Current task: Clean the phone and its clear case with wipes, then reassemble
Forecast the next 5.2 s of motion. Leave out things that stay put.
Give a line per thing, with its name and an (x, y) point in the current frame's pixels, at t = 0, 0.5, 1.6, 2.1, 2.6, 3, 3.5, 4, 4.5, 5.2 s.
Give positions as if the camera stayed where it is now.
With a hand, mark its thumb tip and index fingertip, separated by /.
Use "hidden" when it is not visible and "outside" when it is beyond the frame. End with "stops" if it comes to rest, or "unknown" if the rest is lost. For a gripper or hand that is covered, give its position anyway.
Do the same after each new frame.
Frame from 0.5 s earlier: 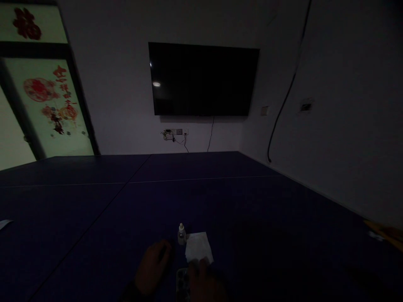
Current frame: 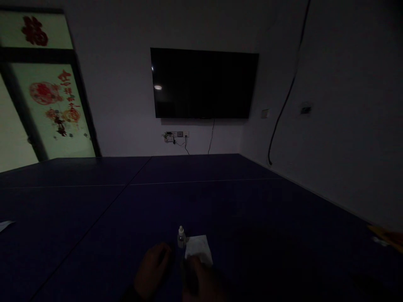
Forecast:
blue smartphone: (187, 277) (195, 264) (191, 265) (191, 272) (183, 294) outside (183, 301) (182, 299) (185, 287) hidden
patterned phone case: (186, 277) (195, 266) (191, 267) (191, 274) (183, 297) outside outside (182, 301) (184, 286) hidden
right hand: (188, 280)/(183, 261) (203, 240)/(188, 246) (197, 241)/(184, 252) (199, 246)/(186, 255) unknown

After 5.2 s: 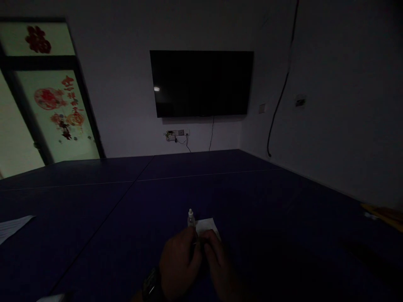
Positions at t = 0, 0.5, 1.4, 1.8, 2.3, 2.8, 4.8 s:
left hand: (201, 242)/(200, 248) (200, 246)/(198, 255) (202, 241)/(198, 252) (205, 242)/(202, 254) (207, 241)/(205, 253) (200, 232)/(199, 245) (197, 250)/(189, 240)
right hand: (202, 243)/(196, 240) (204, 249)/(197, 237) (204, 239)/(198, 248) (204, 236)/(199, 249) (204, 249)/(198, 243) (184, 274)/(199, 236) unknown

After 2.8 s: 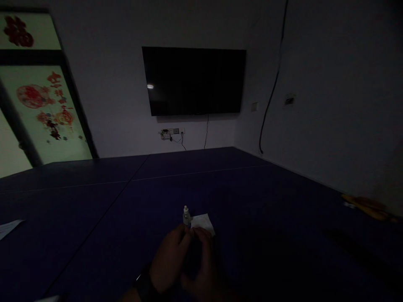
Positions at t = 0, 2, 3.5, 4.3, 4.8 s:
left hand: (194, 227)/(194, 241) (192, 245)/(184, 236) (189, 240)/(189, 229) (193, 232)/(187, 231) (192, 237)/(189, 236)

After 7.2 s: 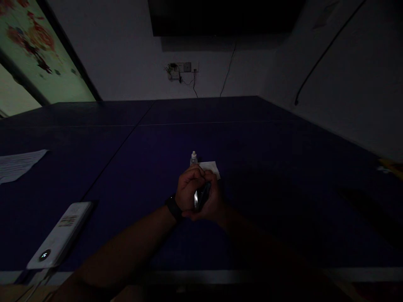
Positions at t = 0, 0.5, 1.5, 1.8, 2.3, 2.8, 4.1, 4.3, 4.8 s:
blue smartphone: (201, 197) (202, 192) (211, 189) (216, 196) (219, 206) (222, 213) stops
patterned phone case: (197, 199) (189, 186) (189, 190) (178, 201) (182, 204) (184, 207) (189, 210) stops
left hand: (204, 177)/(195, 189) (191, 167)/(185, 178) (191, 166)/(186, 171) (182, 173)/(177, 180) (180, 179)/(177, 186) (180, 183)/(181, 187) (186, 158)/(187, 158) (193, 154)/(192, 152) (194, 155)/(194, 155)
right hand: (179, 216)/(199, 182) (198, 199)/(196, 189) (208, 171)/(199, 163) (207, 170)/(203, 170) (209, 181)/(207, 185) (212, 185)/(209, 188) (218, 157)/(213, 158) (217, 158)/(213, 158) (208, 165)/(208, 164)

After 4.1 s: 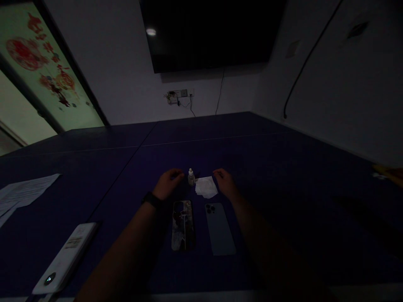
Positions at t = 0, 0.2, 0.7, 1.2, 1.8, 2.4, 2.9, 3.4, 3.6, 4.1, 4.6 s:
white wipe: (206, 187) (206, 187) (206, 187) (207, 176) (208, 181) stops
small dropper bottle: (191, 178) (191, 177) (191, 178) (191, 177) (196, 172) (199, 173) (197, 174) (197, 173) (198, 174) (195, 173) (190, 176)
left hand: (184, 175)/(185, 175) (190, 172)/(190, 169) (192, 172)/(192, 172) (190, 166)/(190, 166) (197, 165)/(197, 165) (200, 169)/(201, 170) (198, 169)/(199, 170) (199, 169)/(199, 170) (199, 170)/(199, 171) (195, 166)/(195, 167) (184, 161)/(183, 161)
right hand: (215, 173)/(211, 174) (215, 173)/(211, 173) (207, 180)/(207, 179) (213, 170)/(208, 173) (211, 175)/(207, 177) stops

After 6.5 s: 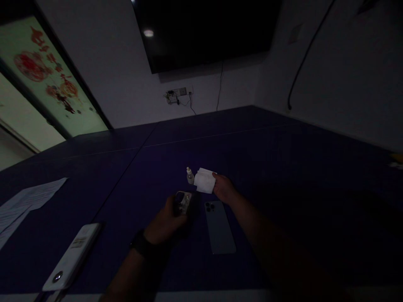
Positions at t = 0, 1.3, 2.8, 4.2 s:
patterned phone case: (181, 208) hidden (189, 211) (186, 207)
white wipe: (205, 180) (187, 188) (190, 193) (186, 196)
right hand: (210, 174)/(207, 173) (192, 204)/(179, 196) (188, 206)/(179, 196) (189, 208)/(181, 201)

